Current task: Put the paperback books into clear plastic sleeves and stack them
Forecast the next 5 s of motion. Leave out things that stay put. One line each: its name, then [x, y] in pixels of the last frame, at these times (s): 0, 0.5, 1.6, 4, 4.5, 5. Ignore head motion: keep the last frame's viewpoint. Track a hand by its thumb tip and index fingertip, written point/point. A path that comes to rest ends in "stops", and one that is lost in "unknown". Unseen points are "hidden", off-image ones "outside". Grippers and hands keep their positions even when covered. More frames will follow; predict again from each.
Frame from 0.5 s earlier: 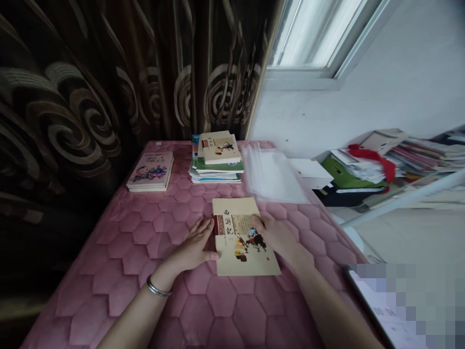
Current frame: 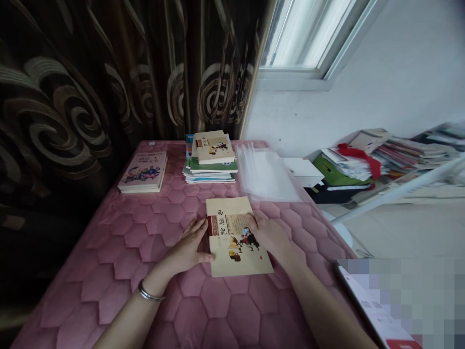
cream illustrated paperback book: [237, 236] [237, 236] [236, 237] [212, 265] [215, 263] [215, 260]
left hand: [211, 256]/[208, 220] [213, 259]/[209, 220] [214, 259]/[207, 221] [167, 208]/[170, 206] [196, 270]/[199, 257] [188, 273]/[191, 280]
right hand: [248, 215]/[250, 222] [248, 217]/[249, 222] [251, 217]/[249, 219] [214, 316]/[203, 300] [200, 312]/[193, 281] [208, 276]/[205, 278]

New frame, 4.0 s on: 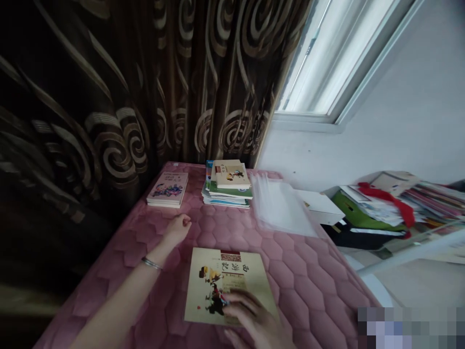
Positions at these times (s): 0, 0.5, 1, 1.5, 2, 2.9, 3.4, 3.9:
cream illustrated paperback book: [227, 284] [231, 281] [231, 278] [228, 272] [228, 271] [225, 271] [229, 265] [231, 267]
clear plastic book sleeve: [224, 242] [224, 242] [224, 242] [225, 221] [226, 222] [229, 219] stops
left hand: [187, 223]/[190, 221] [214, 283]/[216, 272] [207, 284]/[208, 294] [194, 221]/[194, 217] [207, 219]/[205, 217] [208, 228]/[207, 219] [203, 226]/[201, 220] [204, 224]/[202, 222]
right hand: [228, 336]/[217, 318] [214, 329]/[208, 297] [224, 292]/[221, 296] [207, 246]/[204, 232] [201, 257]/[202, 241] [206, 252]/[203, 238] unknown

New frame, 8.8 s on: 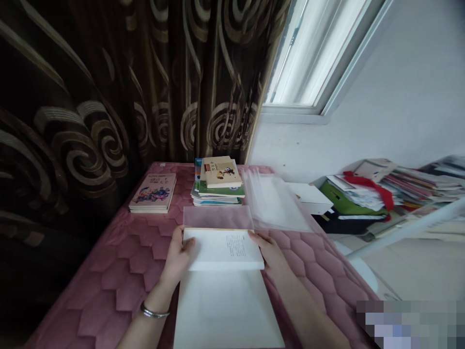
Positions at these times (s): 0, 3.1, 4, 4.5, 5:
cream illustrated paperback book: [223, 274] [224, 273] [222, 267] stops

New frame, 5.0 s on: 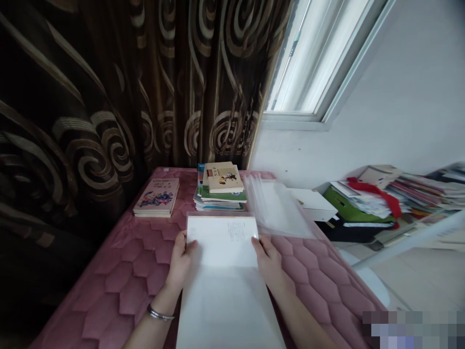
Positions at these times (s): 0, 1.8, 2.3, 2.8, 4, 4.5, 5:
clear plastic book sleeve: [221, 220] [221, 224] [218, 235] stops
left hand: [196, 241]/[192, 235] [197, 238]/[190, 235] [197, 245]/[187, 233] [197, 246]/[204, 237] [214, 238]/[212, 222] [213, 238]/[211, 222] [209, 237]/[209, 221]
right hand: [252, 238]/[254, 247] [250, 237]/[251, 247] [247, 238]/[248, 228] [246, 241]/[241, 236] [245, 241]/[241, 241] [224, 238]/[220, 224] [228, 234]/[233, 223]

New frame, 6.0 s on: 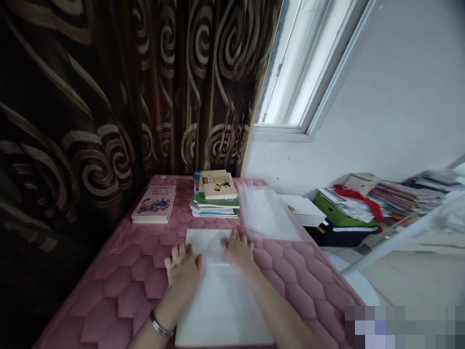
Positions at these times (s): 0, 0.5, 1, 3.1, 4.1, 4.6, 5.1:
left hand: [196, 255]/[191, 247] [196, 257]/[190, 252] [196, 257]/[190, 251] [242, 257]/[242, 247] stops
right hand: [224, 240]/[234, 229] [191, 240]/[199, 236] [185, 231]/[194, 232] [238, 237]/[245, 236] [239, 227]/[252, 226] [239, 226]/[252, 224] [251, 241]/[255, 236]

